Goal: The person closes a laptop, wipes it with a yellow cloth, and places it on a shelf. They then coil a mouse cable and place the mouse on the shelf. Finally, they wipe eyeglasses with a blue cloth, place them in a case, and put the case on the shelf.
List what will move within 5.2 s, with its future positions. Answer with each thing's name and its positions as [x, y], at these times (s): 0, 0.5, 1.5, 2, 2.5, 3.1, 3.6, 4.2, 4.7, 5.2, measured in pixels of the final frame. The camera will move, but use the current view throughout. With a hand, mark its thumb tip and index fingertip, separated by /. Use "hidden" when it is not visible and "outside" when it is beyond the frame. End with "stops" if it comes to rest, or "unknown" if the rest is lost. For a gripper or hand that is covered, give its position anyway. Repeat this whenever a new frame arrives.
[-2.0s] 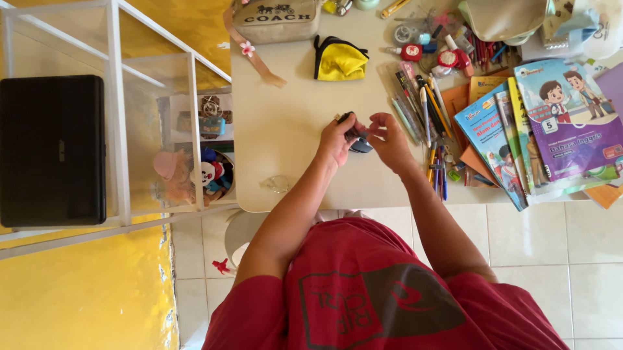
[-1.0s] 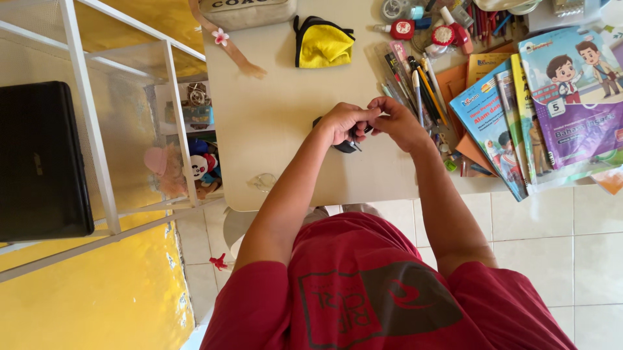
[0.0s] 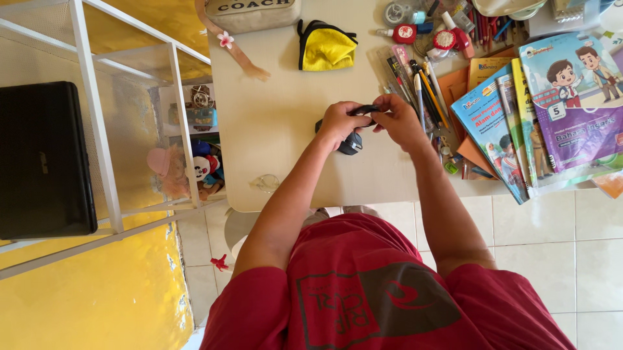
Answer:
black wired mouse: [345, 140] [340, 137] [335, 134] [337, 137] [326, 138] [242, 145] [81, 178] [57, 196] [77, 191] [65, 192]
left hand: [369, 120]/[367, 115] [363, 124]/[360, 127] [357, 126]/[355, 129] [331, 156]/[336, 118] [318, 152]/[326, 123] [253, 155]/[258, 123] [122, 171]/[115, 167] [79, 195]/[84, 193] [102, 191]/[109, 192] [87, 190]/[95, 190]
right hand: [375, 115]/[376, 104] [372, 125]/[371, 117] [364, 131]/[363, 130] [371, 124]/[369, 124] [354, 123]/[355, 118] [278, 134]/[275, 133] [137, 157]/[140, 155] [70, 170]/[71, 168] [76, 162]/[77, 158] [69, 163]/[73, 162]

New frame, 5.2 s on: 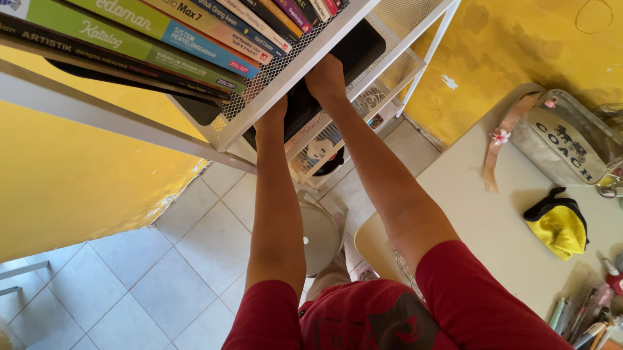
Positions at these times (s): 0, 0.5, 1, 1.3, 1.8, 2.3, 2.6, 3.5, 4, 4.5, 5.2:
black wired mouse: [297, 97] [290, 90] [280, 75] stops
white eyeglass case: outside outside outside outside outside outside outside outside outside [520, 275] outside
light blue cloth: hidden hidden hidden hidden hidden hidden hidden outside [569, 292] [475, 251] [493, 262]
left hand: [275, 83]/[273, 85] [269, 87]/[268, 87] [261, 86]/[238, 75] [316, 127]/[301, 107] [470, 302]/[478, 291] outside outside outside [563, 277]/[550, 249] [471, 236]/[461, 221] [491, 253]/[486, 244]
right hand: [306, 63]/[307, 64] [308, 71]/[310, 61] [326, 82]/[329, 67] [374, 127]/[373, 122] [494, 293]/[491, 283] [586, 348]/[583, 340] outside outside [554, 329]/[554, 318] [489, 272]/[491, 265] [526, 287]/[532, 282]

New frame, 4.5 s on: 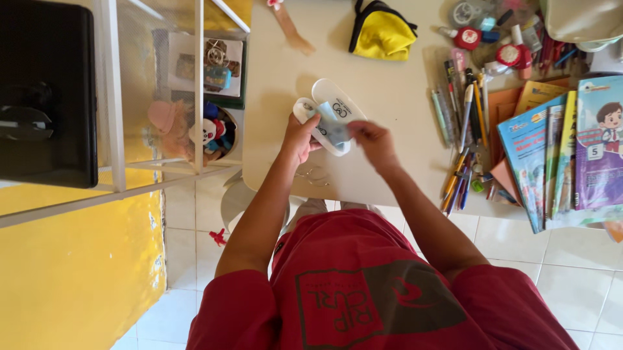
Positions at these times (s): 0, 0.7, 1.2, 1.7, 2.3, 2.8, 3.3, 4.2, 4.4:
white eyeglass case: [329, 117] [286, 153] stops
light blue cloth: [333, 123] [311, 124] [265, 137] [265, 138] [317, 148] [324, 152] [329, 153] [327, 155] [332, 150]
wire-frame eyeglasses: [312, 176] [312, 176] [312, 176] [306, 175] [340, 180] [361, 138] [366, 143] [363, 143] [372, 136]
left hand: [318, 115]/[312, 109] [307, 118]/[311, 113] [273, 135]/[262, 130] [263, 131]/[259, 130] [289, 132]/[317, 130] [310, 146]/[319, 127] [318, 140]/[323, 134] [319, 155]/[316, 112] [306, 134]/[322, 131]
right hand: [352, 131]/[349, 124] [339, 122]/[335, 115] [307, 195]/[297, 168] [315, 185]/[307, 168] [337, 166]/[338, 143] [368, 135]/[360, 129] [374, 140]/[364, 138] [361, 152]/[358, 139] [370, 144]/[368, 133]

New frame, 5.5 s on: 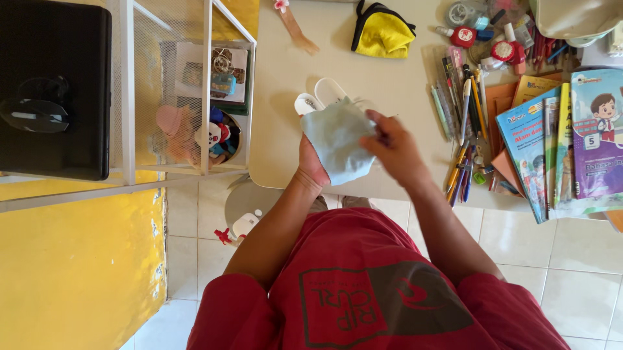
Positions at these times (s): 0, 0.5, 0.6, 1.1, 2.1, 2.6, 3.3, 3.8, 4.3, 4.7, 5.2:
light blue cloth: [339, 141] [335, 143] [339, 144] [346, 141] [349, 156] [337, 143] [344, 116] [340, 77] [346, 98] [345, 110] [344, 112]
wire-frame eyeglasses: [368, 122] [345, 135] [347, 143] [347, 137] hidden hidden hidden hidden hidden hidden hidden
left hand: [310, 114]/[350, 109] [302, 113]/[343, 106] [298, 112]/[343, 107] [317, 112]/[346, 113] [337, 121]/[367, 131] [329, 114]/[343, 106] [334, 83]/[333, 77] [344, 57]/[341, 44] [339, 77]/[325, 67] [336, 89]/[327, 77] [338, 97]/[333, 83]
right hand: [363, 142]/[371, 113] [348, 145]/[360, 116] [364, 134]/[375, 109] [366, 146]/[365, 127] [366, 126]/[366, 108] [364, 152]/[367, 127] [345, 154]/[341, 122] [368, 104]/[375, 86] [363, 118]/[366, 103] [357, 128]/[363, 114] [355, 128]/[357, 118]

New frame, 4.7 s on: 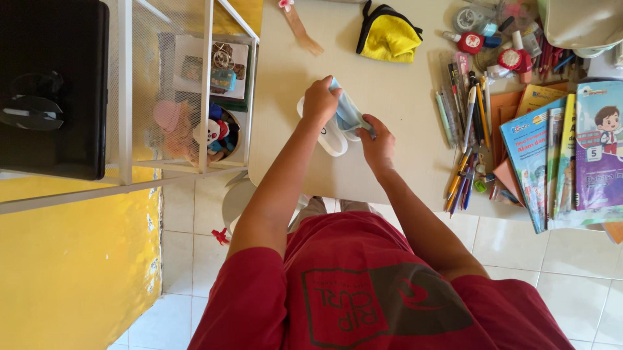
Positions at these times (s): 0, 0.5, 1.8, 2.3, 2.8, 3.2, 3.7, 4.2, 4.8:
light blue cloth: [348, 111] [346, 113] [336, 110] [335, 129] [336, 135] [345, 137] [347, 135] [345, 134] hidden
left hand: [339, 89]/[330, 76] [340, 97]/[336, 83] [314, 138]/[307, 112] [319, 142]/[318, 126] [321, 143]/[311, 119] [332, 146]/[330, 134] [332, 150]/[335, 129] [333, 153]/[338, 145] [306, 138]/[299, 128]
right hand: [359, 130]/[365, 116] [357, 130]/[359, 119] [357, 126]/[358, 111] [358, 128]/[359, 127] [356, 142]/[355, 135] [365, 148]/[363, 136] [366, 152]/[362, 143] [372, 111]/[370, 93] [371, 148]/[364, 138]

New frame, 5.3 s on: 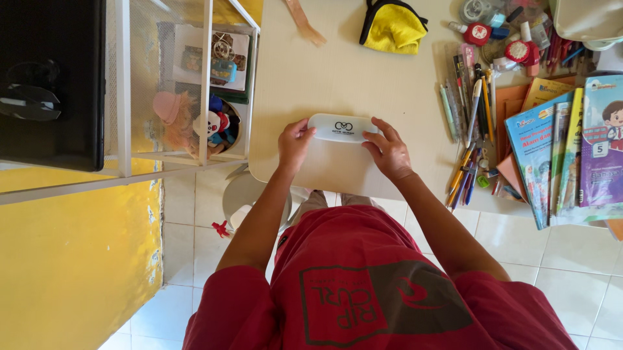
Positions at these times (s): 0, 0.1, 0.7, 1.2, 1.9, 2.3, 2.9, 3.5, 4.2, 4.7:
white eyeglass case: [343, 128] [342, 128] [339, 128] [350, 117] [373, 126] [380, 129] [362, 119] [214, 62] outside outside
left hand: [315, 130]/[309, 121] [315, 129]/[310, 120] [323, 128]/[306, 117] [346, 124]/[340, 111] [375, 149]/[364, 102] [388, 156]/[368, 96] [371, 141]/[361, 112] [220, 93]/[209, 82] [167, 52]/[165, 46] [171, 52]/[170, 46]
right hand: [364, 145]/[366, 135] [360, 144]/[365, 135] [351, 150]/[356, 123] [354, 149]/[367, 115] [407, 154]/[403, 119] [412, 165]/[409, 127] [377, 163]/[375, 126] [250, 71]/[248, 63] outside outside

